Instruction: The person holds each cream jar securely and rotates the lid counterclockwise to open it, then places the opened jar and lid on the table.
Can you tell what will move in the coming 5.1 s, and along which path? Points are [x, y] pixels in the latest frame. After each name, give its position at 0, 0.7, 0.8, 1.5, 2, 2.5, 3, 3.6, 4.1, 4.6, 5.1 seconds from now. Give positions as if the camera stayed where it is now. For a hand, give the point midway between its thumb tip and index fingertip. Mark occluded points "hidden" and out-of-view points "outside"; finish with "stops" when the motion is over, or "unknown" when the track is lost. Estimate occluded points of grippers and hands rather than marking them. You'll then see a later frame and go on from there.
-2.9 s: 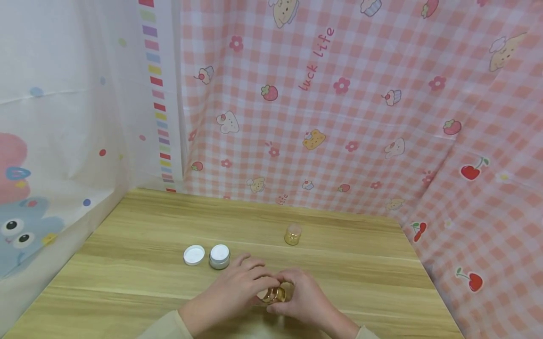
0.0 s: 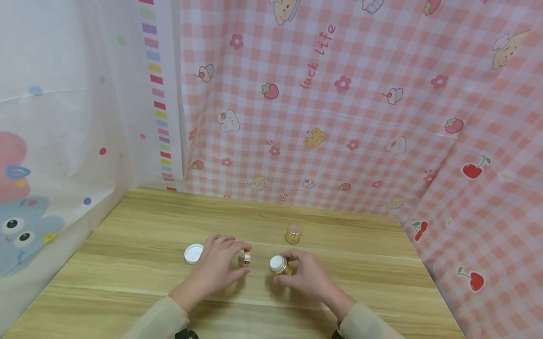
gold lid with white lining: [243, 258] [253, 260] [255, 259] [264, 260] [260, 260] stops
small gold cream jar: [293, 237] [293, 237] [293, 237] [293, 237] [293, 237] [293, 237] [293, 237] [293, 237] [293, 237] [301, 238] [322, 264]
gold lid with white lining: [294, 229] [294, 229] [294, 229] [294, 229] [294, 229] [294, 229] [294, 229] [294, 229] [296, 229] [297, 232] [313, 258]
left hand: [250, 255] [259, 257] [260, 256] [266, 257] [263, 254] [262, 255] [263, 253] [289, 281] [292, 289] [291, 289] [286, 290]
right hand: [274, 264] [273, 262] [273, 261] [275, 259] [274, 261] [273, 261] [284, 260] [299, 239] [289, 234] [292, 236] [307, 260]

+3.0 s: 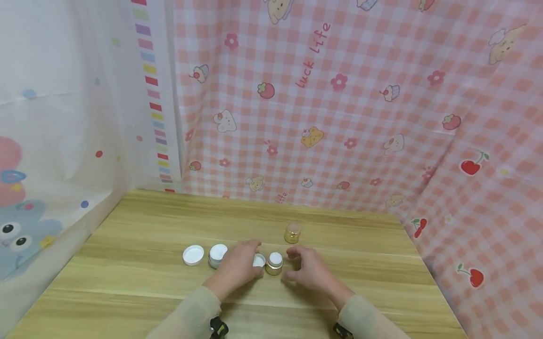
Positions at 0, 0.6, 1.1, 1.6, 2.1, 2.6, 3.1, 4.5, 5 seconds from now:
small gold cream jar: [292, 237] [292, 237] [292, 236] [299, 237] [321, 263] [287, 296] [275, 298] [278, 300] [280, 301]
gold lid with white lining: [294, 229] [294, 229] [294, 229] [296, 232] [312, 257] [279, 294] [266, 296] [268, 299] [268, 303]
left hand: [262, 253] [288, 281] [292, 289] [290, 289] [285, 290] [282, 288] [271, 289] [264, 293] [266, 295]
right hand: [283, 260] [298, 239] [288, 233] [291, 236] [306, 259] [275, 297] [262, 297] stops

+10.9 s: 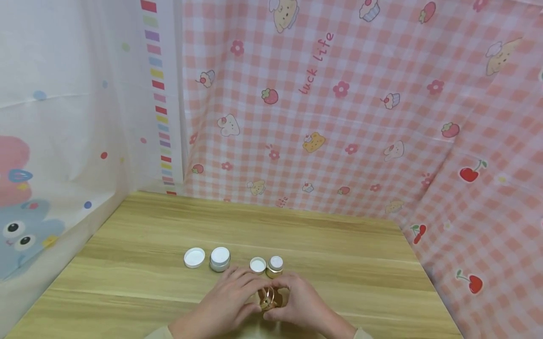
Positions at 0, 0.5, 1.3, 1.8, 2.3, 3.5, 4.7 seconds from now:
small gold cream jar: [277, 299] [276, 298] [277, 300] [277, 300] [277, 301] [277, 302] [323, 288]
gold lid with white lining: [266, 298] [264, 297] [266, 302] [264, 299] [263, 301] [254, 297] [302, 287]
left hand: [266, 290] [266, 289] [266, 295] [265, 294] [265, 295] [259, 290] [303, 284]
right hand: [264, 298] [263, 296] [263, 298] [264, 299] [263, 301] [271, 301] [314, 285]

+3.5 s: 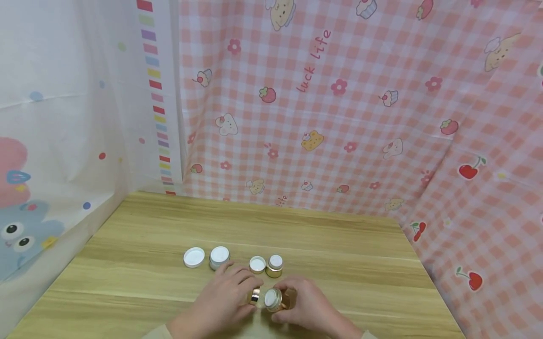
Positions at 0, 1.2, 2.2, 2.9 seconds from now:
small gold cream jar: [277, 300] [322, 286] [335, 271] [333, 272]
gold lid with white lining: [254, 296] [302, 286] [315, 274] [315, 273]
left hand: [259, 289] [302, 283] [311, 272] [310, 271]
right hand: [270, 300] [314, 284] [327, 267] [326, 268]

